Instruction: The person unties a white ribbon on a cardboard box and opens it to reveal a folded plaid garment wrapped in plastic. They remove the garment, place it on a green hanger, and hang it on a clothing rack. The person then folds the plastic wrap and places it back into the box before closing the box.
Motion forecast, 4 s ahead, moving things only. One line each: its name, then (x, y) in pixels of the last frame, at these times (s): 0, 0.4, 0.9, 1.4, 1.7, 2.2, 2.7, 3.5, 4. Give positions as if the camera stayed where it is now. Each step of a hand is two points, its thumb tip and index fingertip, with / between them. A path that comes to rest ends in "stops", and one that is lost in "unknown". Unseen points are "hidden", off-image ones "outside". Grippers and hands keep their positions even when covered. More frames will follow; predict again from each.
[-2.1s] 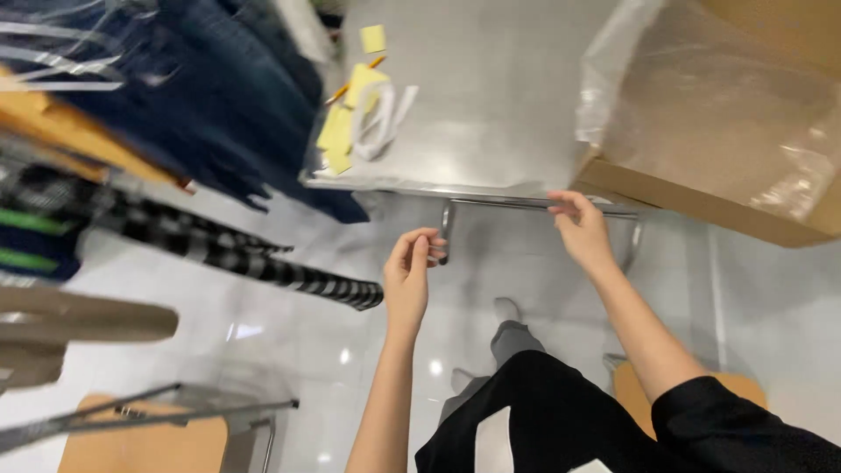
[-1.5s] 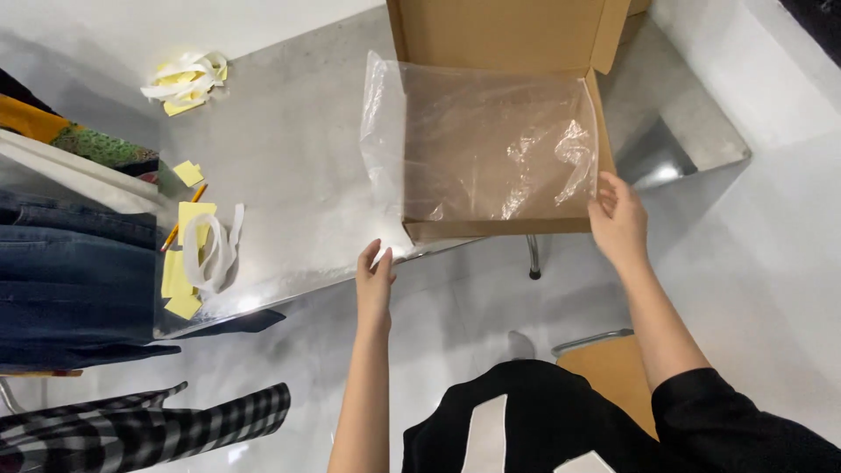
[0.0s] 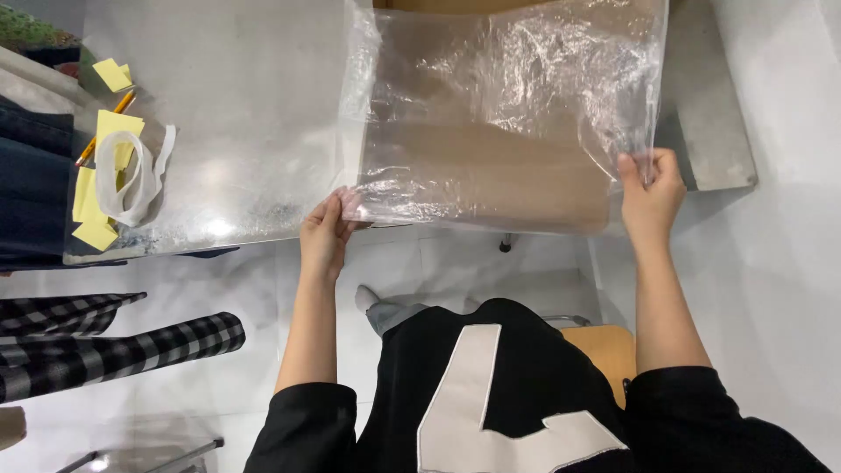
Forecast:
clear plastic bag: (506, 116) (493, 160) (488, 167) (474, 200) (479, 188) (489, 186) (488, 186) (495, 192) (483, 205)
left hand: (338, 197)/(344, 190) (340, 226)/(347, 223) (336, 190)/(339, 204) (321, 244)/(327, 247) (333, 180)/(327, 175) (340, 209)/(335, 207) (355, 152)/(342, 142) (324, 182)/(331, 183) (358, 186)/(336, 164)
right hand: (624, 158)/(639, 162) (628, 175)/(628, 173) (632, 187)/(633, 177) (622, 185)/(619, 188) (622, 152)/(625, 189) (637, 185)/(624, 201) (623, 163)/(614, 183) (626, 156)/(619, 181) (539, 152)/(544, 165)

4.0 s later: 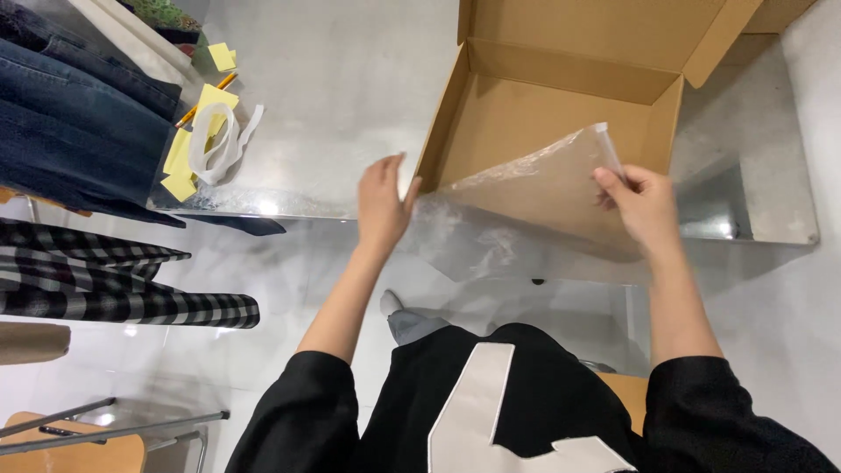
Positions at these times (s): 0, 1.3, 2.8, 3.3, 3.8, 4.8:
clear plastic bag: (532, 210) (479, 178) (477, 195) (453, 210) (512, 196) (522, 206)
left hand: (418, 175)/(402, 153) (369, 65)/(370, 82) (372, 190)/(380, 198) (331, 188)/(346, 189) (332, 161)/(354, 137) (405, 171)/(406, 175)
right hand: (596, 168)/(598, 181) (589, 165)/(587, 172) (561, 252)/(560, 237) (604, 190)/(600, 193) (654, 124)/(661, 101) (614, 142)/(610, 139)

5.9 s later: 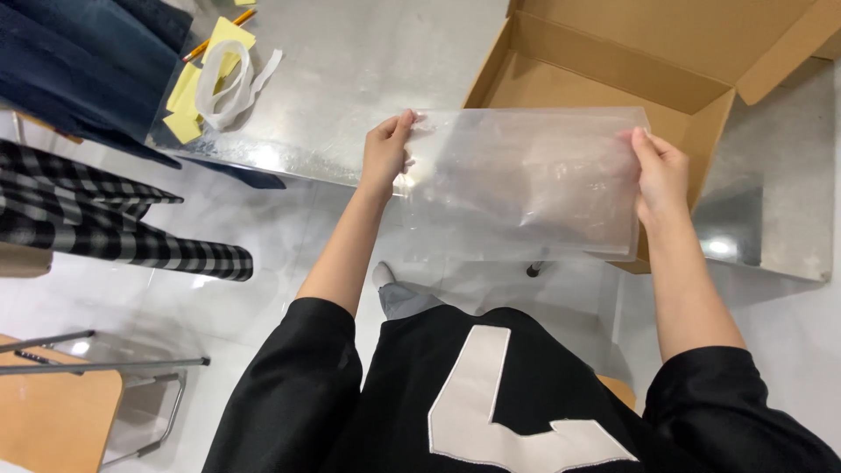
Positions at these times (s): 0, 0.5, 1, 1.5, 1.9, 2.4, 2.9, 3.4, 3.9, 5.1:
clear plastic bag: (523, 181) (526, 171) (520, 188) (509, 204) (513, 183) (593, 210) (742, 277) (769, 195) (785, 165) (785, 165)
plain cardboard box: (605, 118) (605, 118) (605, 118) (605, 118) (605, 118) (605, 118) (605, 118) (584, 83) (546, 76) (524, 51)
left hand: (409, 111)/(422, 128) (425, 168)/(424, 174) (412, 181)/(411, 188) (406, 204)/(397, 191) (418, 137)/(417, 146) (546, 102)/(536, 111) (744, 155)/(739, 147) (671, 189)/(686, 174) (629, 154)/(656, 133) (396, 58)/(396, 28)
right hand: (635, 129)/(623, 135) (632, 139)/(616, 148) (616, 180)/(618, 175) (615, 193)/(636, 181) (628, 176)/(630, 174) (682, 266)/(687, 254) (777, 362)/(775, 351) (800, 269)/(814, 266) (736, 206)/(790, 197) (686, 11)/(664, 54)

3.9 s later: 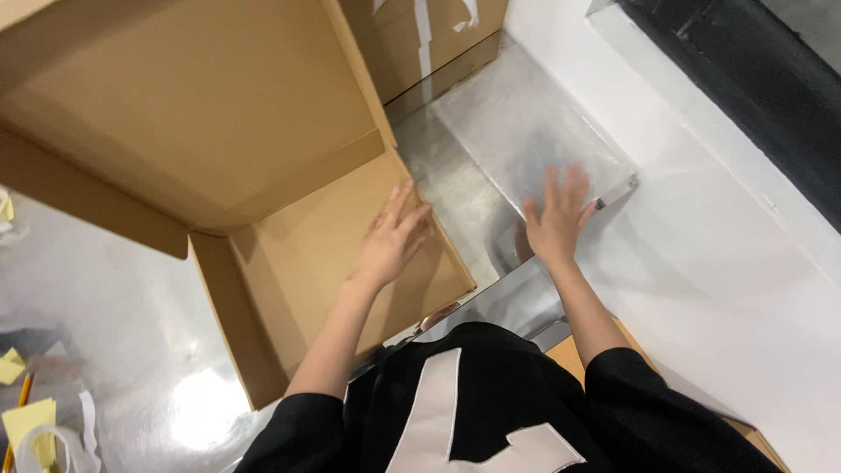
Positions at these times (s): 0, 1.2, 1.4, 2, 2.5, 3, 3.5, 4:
plain cardboard box: (315, 236) (301, 222) (314, 219) (319, 235) (313, 257) (310, 256) (290, 259) (264, 243)
left hand: (426, 239)/(429, 210) (183, 334)/(160, 310) (203, 318)/(207, 309) (182, 324)/(180, 306) (196, 362)/(171, 330) (198, 344)/(199, 328) (87, 363)/(142, 349) outside
right hand: (529, 200)/(552, 168) (361, 127)/(379, 158) (395, 172)/(399, 187) (442, 258)/(434, 250) (456, 293)/(459, 278) (419, 267)/(425, 250) (396, 264)/(415, 256) (435, 212)/(433, 236)

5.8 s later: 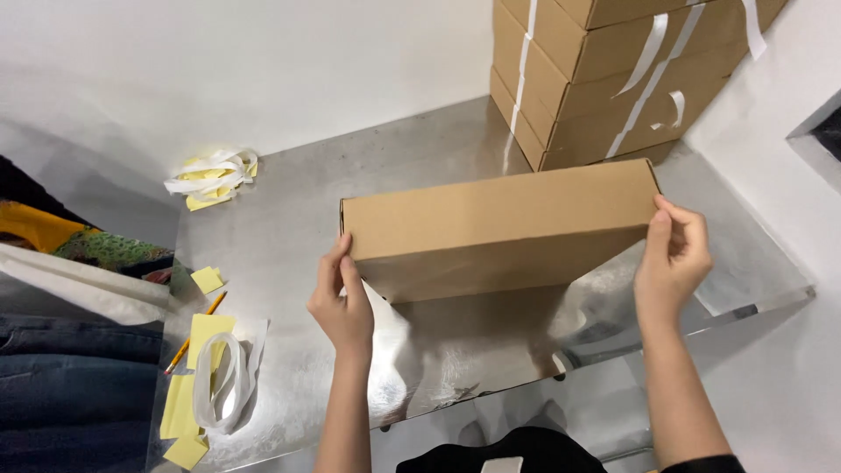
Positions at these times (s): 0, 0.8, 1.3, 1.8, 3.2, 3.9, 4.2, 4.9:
plain cardboard box: (497, 230) (392, 240) (338, 178) (320, 165) (310, 179) stops
left hand: (342, 261)/(348, 239) (327, 322)/(307, 314) (356, 310)/(342, 294) (359, 309)/(343, 295) (367, 303)/(347, 290) (372, 316)/(356, 300) (375, 317)/(367, 298) (432, 290)/(421, 284)
right hand: (665, 215)/(658, 203) (474, 278)/(483, 251) (406, 206)/(412, 183) (389, 192)/(386, 172) (420, 242)/(417, 226) (513, 312)/(518, 289) (520, 327)/(523, 301) (570, 278)/(567, 257)

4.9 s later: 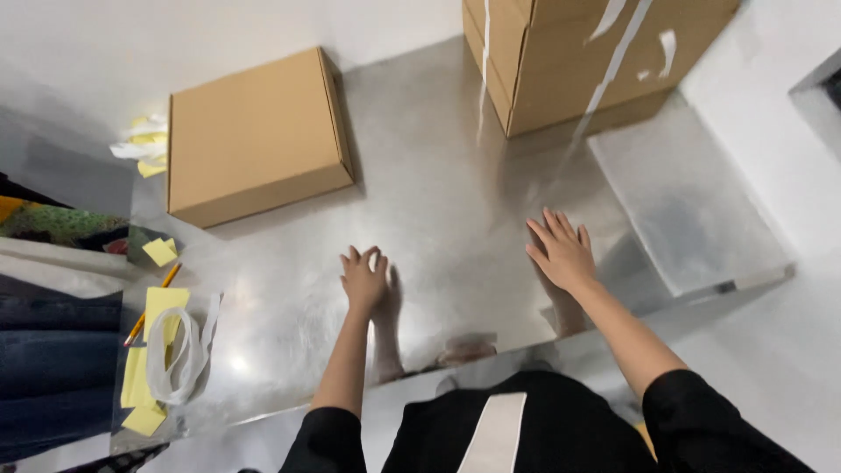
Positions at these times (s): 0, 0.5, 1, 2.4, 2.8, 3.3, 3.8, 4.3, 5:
cardboard box tied with white ribbon: hidden outside outside outside outside (332, 222) (338, 278) (333, 287) (342, 290)
left hand: (386, 255)/(378, 249) outside outside outside (296, 125)/(254, 49) (192, 305)/(204, 297) (235, 336)/(211, 336) (253, 345)/(231, 337) (250, 347)/(228, 340)
right hand: (525, 245)/(527, 221) (559, 190)/(553, 180) outside outside outside (436, 213)/(406, 167) (437, 242)/(429, 241) (376, 232)/(379, 223) (351, 224)/(365, 223)

